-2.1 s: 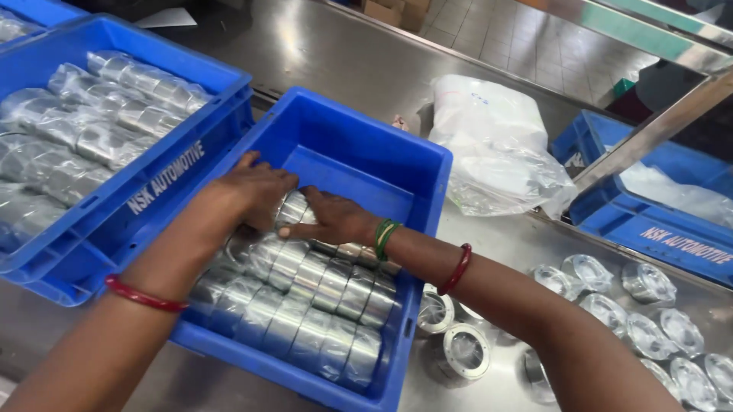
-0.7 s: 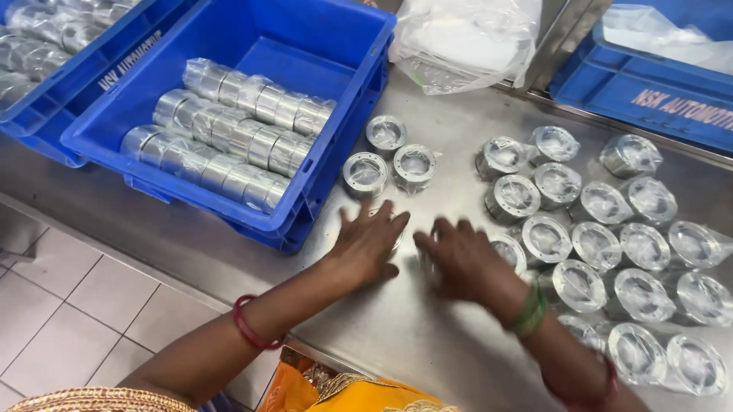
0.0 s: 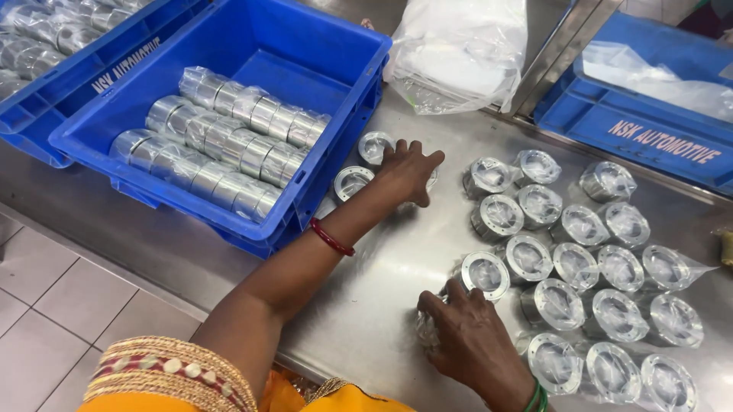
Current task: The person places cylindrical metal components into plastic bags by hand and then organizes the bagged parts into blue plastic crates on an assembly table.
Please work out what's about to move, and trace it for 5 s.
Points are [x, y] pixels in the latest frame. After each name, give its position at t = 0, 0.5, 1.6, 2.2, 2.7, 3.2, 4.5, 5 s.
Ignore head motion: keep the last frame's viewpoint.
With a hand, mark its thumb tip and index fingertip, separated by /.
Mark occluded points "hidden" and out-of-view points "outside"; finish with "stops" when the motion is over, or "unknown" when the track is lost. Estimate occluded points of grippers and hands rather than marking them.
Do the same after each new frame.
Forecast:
stack of bagged metal rings: [435, 324] [436, 330] [294, 46] [323, 106] [311, 107] stops
stack of bagged metal rings: hidden hidden hidden hidden hidden [465, 289] [437, 285] [396, 284]
left hand: [419, 203]/[436, 162] [367, 306]/[379, 257] [283, 69]/[303, 6] [314, 119]/[335, 87] [380, 122]/[384, 109] [366, 230]/[356, 182] [394, 260]/[399, 213] [367, 335]/[381, 257]
right hand: [438, 348]/[423, 303] [423, 357]/[427, 308] [315, 88]/[307, 4] [339, 111]/[338, 99] [419, 163]/[414, 143] [453, 308]/[457, 264] [441, 304]/[431, 260] [419, 275]/[413, 244]

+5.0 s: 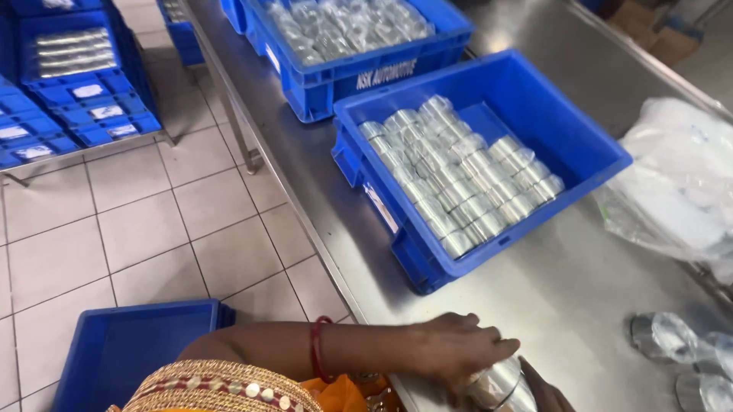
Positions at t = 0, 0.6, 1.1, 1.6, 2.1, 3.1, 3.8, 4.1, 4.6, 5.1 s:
stack of bagged metal rings: [504, 387] [544, 138] [484, 138] [492, 140] [486, 128] stops
stack of bagged metal rings: hidden hidden hidden hidden [695, 406] outside [561, 406] [553, 402] [625, 163] [582, 171]
left hand: outside/[515, 357] [523, 115]/[575, 96] [466, 153]/[495, 116] [471, 137]/[506, 120] [637, 360]/[676, 348] outside outside/[558, 359] [499, 399]/[542, 365] [568, 154]/[635, 138] [560, 196]/[568, 176]
right hand: [521, 389]/[531, 355] [513, 177]/[578, 111] [471, 149]/[504, 131] [600, 252]/[611, 236] outside/[691, 379] outside outside/[570, 371] outside/[568, 372] [600, 195]/[660, 147] [572, 188]/[590, 153]

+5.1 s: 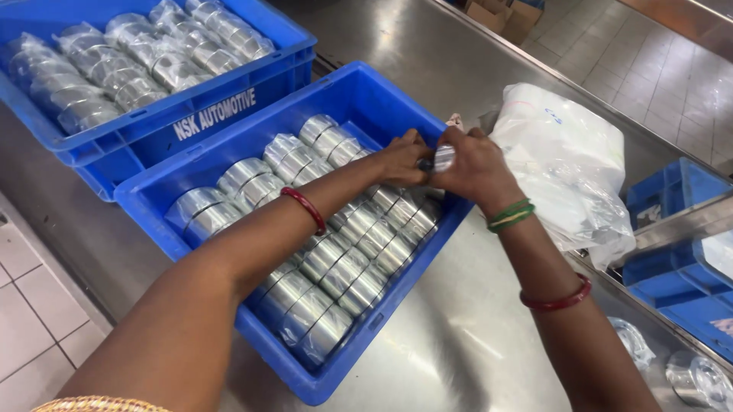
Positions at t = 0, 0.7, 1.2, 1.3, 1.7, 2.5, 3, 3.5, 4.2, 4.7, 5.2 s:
stack of bagged metal rings: [438, 160] [449, 188] [448, 177] [450, 178] [431, 177] [419, 181] [422, 167] [452, 182] stops
stack of bagged metal rings: hidden hidden hidden hidden hidden hidden hidden outside outside outside [557, 397]
left hand: [431, 186]/[435, 163] [456, 193]/[419, 154] [444, 204]/[412, 170] [444, 205]/[411, 158] [412, 154]/[406, 152] [406, 158]/[404, 153] [398, 160]/[424, 146] outside outside/[638, 404] [635, 379]/[671, 333] outside/[548, 357]
right hand: [434, 180]/[440, 141] [494, 158]/[505, 134] [485, 156]/[494, 132] [486, 154]/[497, 132] [449, 158]/[433, 136] [430, 173]/[436, 176] [517, 309]/[517, 294] outside outside outside/[698, 408] outside/[577, 372]

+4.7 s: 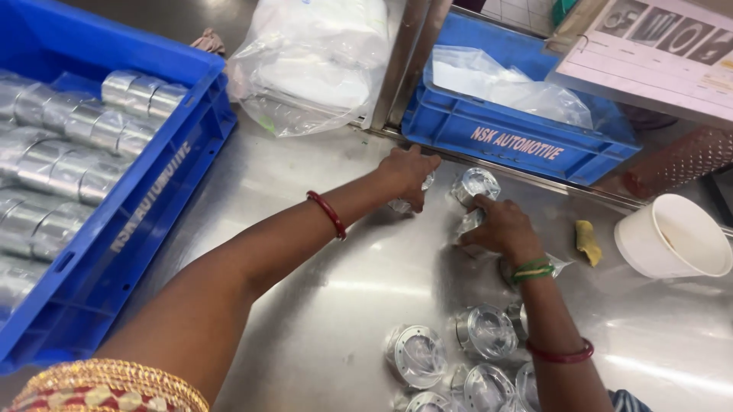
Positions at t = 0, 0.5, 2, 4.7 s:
stack of bagged metal rings: [472, 227] [337, 245] [129, 74] [65, 97]
blue patterned cloth: [628, 403] [628, 403] hidden [274, 269]
left hand: [417, 214]/[436, 165] [292, 285]/[299, 230] [33, 60]/[54, 34] outside
right hand: [457, 248]/[469, 214] [331, 284]/[341, 231] [56, 106]/[42, 25] [246, 303]/[269, 263]

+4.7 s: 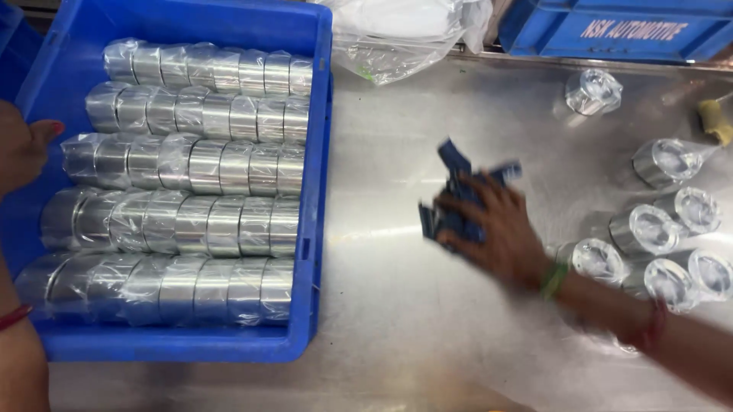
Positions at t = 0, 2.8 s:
blue patterned cloth: [464, 204] outside
left hand: [65, 116]/[16, 110] [434, 225]/[438, 214]
right hand: [442, 240]/[443, 200] [713, 305]/outside

